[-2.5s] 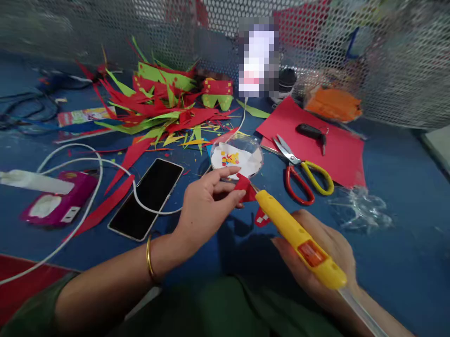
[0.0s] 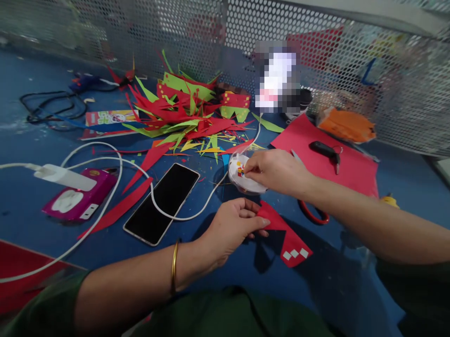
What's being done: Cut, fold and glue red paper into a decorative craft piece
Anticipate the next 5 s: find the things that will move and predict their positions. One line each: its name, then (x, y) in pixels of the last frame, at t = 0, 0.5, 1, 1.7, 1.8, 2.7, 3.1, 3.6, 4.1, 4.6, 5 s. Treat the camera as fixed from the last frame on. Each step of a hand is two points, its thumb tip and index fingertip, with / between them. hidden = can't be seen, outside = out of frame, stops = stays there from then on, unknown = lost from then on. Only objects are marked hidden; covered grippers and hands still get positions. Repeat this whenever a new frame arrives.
red paper cutout with white squares: (283, 231) (284, 231) (282, 229) (281, 225) (281, 225) (287, 227) (283, 222) (287, 221) (286, 219) (287, 222) (281, 219)
small white paper square: hidden hidden hidden hidden hidden hidden hidden (278, 217) (282, 222) (284, 224) (278, 226)
left hand: (269, 221)/(261, 214) (270, 221)/(261, 215) (269, 219)/(261, 212) (270, 217)/(263, 204) (270, 216)/(261, 203) (280, 225)/(277, 227) (283, 221)/(279, 230) (284, 220)/(278, 222) (281, 224)/(282, 228) (284, 229)/(274, 226) (275, 224)/(276, 202)
right hand: (250, 171)/(246, 176) (248, 172)/(248, 176) (253, 169)/(250, 172) (299, 215)/(297, 217) (295, 220)/(292, 225) (292, 219)/(286, 221) (287, 225)/(279, 226) (294, 223)/(287, 223) (285, 223)/(286, 229) (287, 224)/(288, 229) (284, 226)/(284, 231)

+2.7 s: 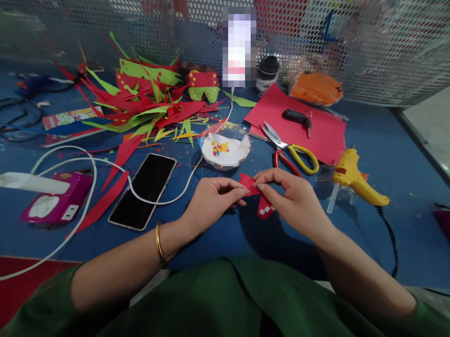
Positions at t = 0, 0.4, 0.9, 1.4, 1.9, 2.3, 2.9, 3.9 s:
left hand: (250, 191)/(249, 194) (249, 186)/(248, 194) (249, 184)/(246, 188) (248, 189)/(250, 193) (252, 193)/(244, 192) (246, 191)/(245, 172) (249, 191)/(250, 180) (247, 193)/(253, 185)
right hand: (260, 184)/(257, 187) (254, 188)/(246, 191) (258, 185)/(253, 187) (252, 188)/(254, 192) (254, 188)/(257, 193) (253, 191)/(254, 195) (259, 185)/(258, 190) (256, 186)/(258, 186)

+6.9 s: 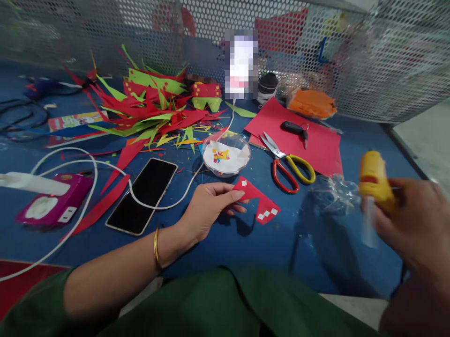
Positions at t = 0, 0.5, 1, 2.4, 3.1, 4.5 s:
yellow hot glue gun: (311, 211) (288, 226) (283, 225) (280, 223) stops
red paper cutout with white squares: (257, 198) (247, 185) (251, 185) stops
left hand: (247, 191)/(245, 197) (244, 190)/(245, 190) stops

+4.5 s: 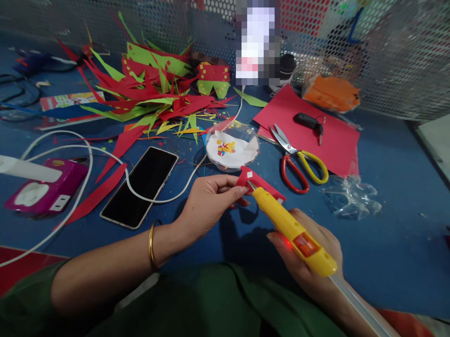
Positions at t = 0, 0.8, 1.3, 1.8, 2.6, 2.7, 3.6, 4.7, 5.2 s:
yellow hot glue gun: (293, 231) (292, 231) (304, 231) (328, 216) (359, 196) stops
red paper cutout with white squares: (261, 183) (260, 183) (259, 182) (264, 193) (265, 203) stops
small white paper square: (250, 174) (249, 173) (247, 173) (252, 179) (253, 187) stops
left hand: (252, 188)/(253, 186) (252, 187)/(252, 185) (251, 186)/(251, 185) (256, 192)/(253, 192) (250, 199)/(252, 201) stops

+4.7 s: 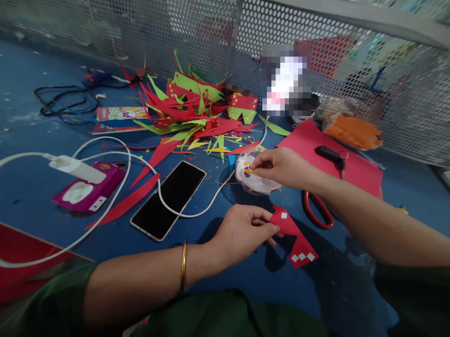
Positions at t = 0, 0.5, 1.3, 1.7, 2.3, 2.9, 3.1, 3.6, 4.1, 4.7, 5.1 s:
red paper cutout with white squares: (295, 235) (294, 235) (294, 234) (296, 235) (294, 233) (293, 231) (294, 231) (293, 225) (301, 225) (292, 220) (286, 214)
small white paper square: (284, 215) (284, 217) (284, 217) (284, 218) (284, 215) (282, 212) (281, 211) (282, 208) (297, 208) (289, 210) (291, 209)
small white paper square: hidden hidden hidden hidden hidden (266, 169) (286, 176) (293, 199) (299, 220) (295, 221) (292, 221)
left hand: (279, 230)/(282, 232) (279, 229)/(284, 232) (278, 230)/(285, 233) (278, 230)/(284, 233) (277, 230)/(284, 231) (275, 225)/(279, 228) (278, 223)/(280, 223) (281, 221)/(280, 218) (289, 226)/(279, 224) (290, 221)/(288, 229) (291, 225)/(285, 230)
right hand: (254, 170)/(252, 173) (255, 171)/(252, 176) (277, 158)/(282, 166) (281, 161)/(268, 166) (250, 173)/(255, 178) (268, 168)/(265, 173) (283, 174)/(285, 181) (301, 222)/(297, 230) (305, 219)/(299, 223) (301, 229)/(292, 232) (289, 242)/(272, 238)

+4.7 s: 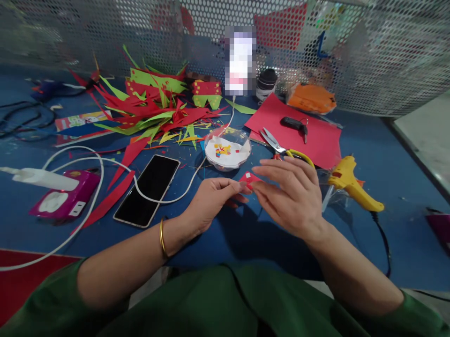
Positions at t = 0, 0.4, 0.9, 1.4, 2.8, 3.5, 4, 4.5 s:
red paper cutout with white squares: (250, 183) (244, 179) (261, 183) (261, 182) (253, 184) (251, 186) (252, 187) (259, 193)
right hand: (257, 187)/(249, 191) (251, 201)/(235, 200) (301, 171)/(302, 198) (284, 161)/(284, 162) (256, 183)/(259, 191) (257, 185)/(257, 190) (255, 187)/(256, 193) (259, 184)/(259, 178)

